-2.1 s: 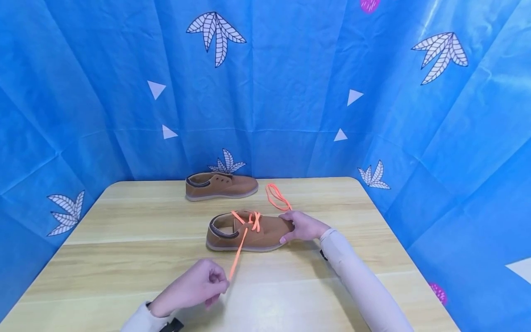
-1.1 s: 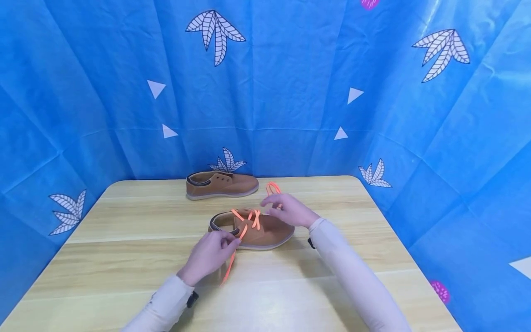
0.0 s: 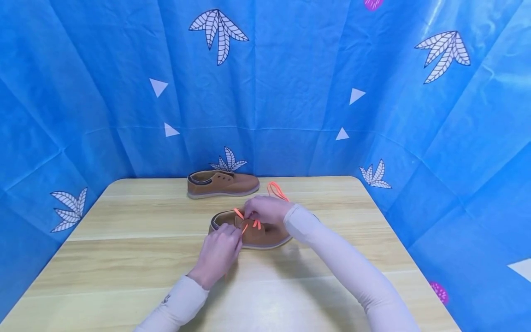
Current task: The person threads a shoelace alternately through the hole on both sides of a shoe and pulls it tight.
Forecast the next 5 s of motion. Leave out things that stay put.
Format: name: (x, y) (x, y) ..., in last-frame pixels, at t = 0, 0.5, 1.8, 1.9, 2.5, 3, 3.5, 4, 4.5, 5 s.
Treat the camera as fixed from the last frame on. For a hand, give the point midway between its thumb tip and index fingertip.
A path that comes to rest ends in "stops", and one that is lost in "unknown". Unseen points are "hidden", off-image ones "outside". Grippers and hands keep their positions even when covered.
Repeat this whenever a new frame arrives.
left hand: (236, 239) (233, 248) (228, 264) (227, 266) (206, 255) (215, 228) (213, 226) (224, 215) (238, 217) (236, 216)
right hand: (245, 222) (243, 221) (272, 231) (272, 232) (259, 212) (228, 215) (216, 198) (228, 180) (244, 210) (242, 219)

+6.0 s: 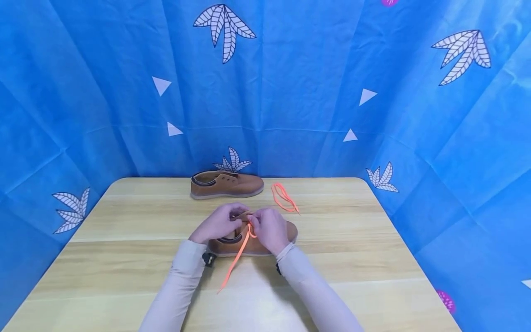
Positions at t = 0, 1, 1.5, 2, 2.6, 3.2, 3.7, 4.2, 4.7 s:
brown leather shoe: (251, 242) (252, 239) (252, 239) (251, 238) (252, 238) (251, 238) (249, 237) (249, 231) (246, 217)
orange shoelace: (249, 231) (252, 225) (252, 223) (252, 226) (255, 224) (259, 220) stops
left hand: (242, 216) (240, 205) (218, 179) (215, 204) (237, 212) (230, 205) (220, 235) (218, 232) (217, 217)
right hand: (247, 222) (270, 232) (269, 234) (269, 233) (269, 233) (270, 232) (275, 231) (279, 227) (275, 214)

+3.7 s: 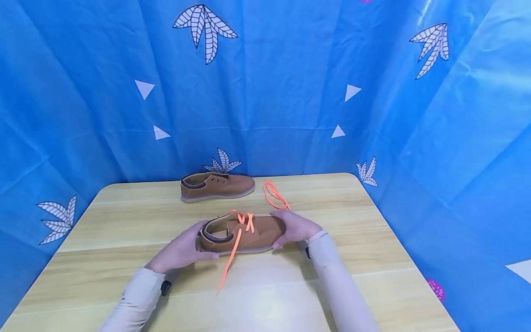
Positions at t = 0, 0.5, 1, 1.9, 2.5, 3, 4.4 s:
brown leather shoe: (241, 236) (237, 234) (236, 216) (219, 204) stops
brown leather shoe: (217, 187) (217, 187) (217, 187) (217, 187) (217, 185) (212, 183) (242, 251)
left hand: (211, 236) (210, 233) (209, 218) (164, 189) (170, 187) (173, 188) (204, 259)
right hand: (267, 229) (271, 224) (267, 212) (257, 182) (250, 182) (245, 182) (279, 246)

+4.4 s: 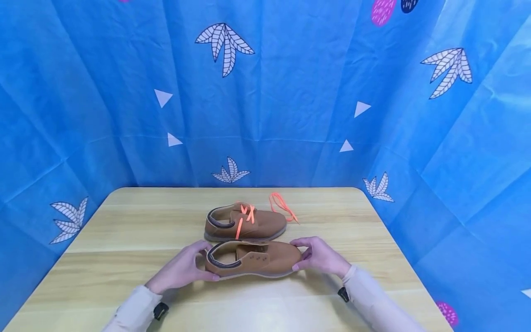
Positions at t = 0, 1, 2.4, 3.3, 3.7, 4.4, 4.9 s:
orange shoelace: (283, 206) (283, 206) (283, 204) (279, 185) (251, 225) (252, 233) (259, 232)
left hand: (214, 267) (213, 249) (213, 256) (218, 219) (246, 225) (215, 239) (199, 239)
right hand: (287, 257) (281, 249) (289, 211) (275, 189) (246, 225) (272, 237) (305, 235)

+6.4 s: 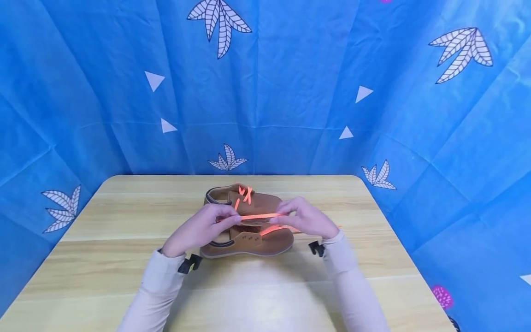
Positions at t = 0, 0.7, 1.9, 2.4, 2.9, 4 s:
orange shoelace: (265, 217) (264, 261) (267, 270) (264, 268) (263, 263) (262, 255)
left hand: (236, 226) (246, 236) (249, 239) (255, 240) (254, 236) (248, 225)
right hand: (268, 227) (253, 249) (255, 251) (253, 247) (254, 234) (251, 226)

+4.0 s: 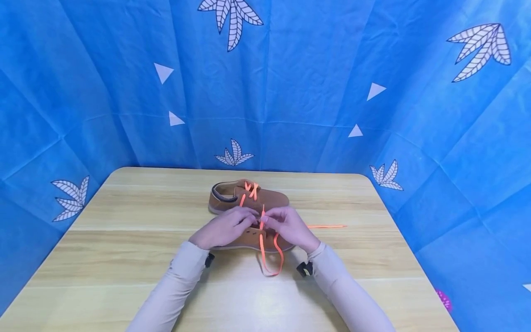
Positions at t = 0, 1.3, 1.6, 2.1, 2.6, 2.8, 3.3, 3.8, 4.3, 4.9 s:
orange shoelace: (267, 251) (266, 251) (266, 251) (264, 250) (263, 248) (263, 245) (262, 239) (261, 226) (261, 219) (260, 209)
right hand: (257, 222) (260, 224) (259, 218) (259, 211) (256, 201) (257, 200) (259, 189) (261, 164) (260, 145) (265, 126)

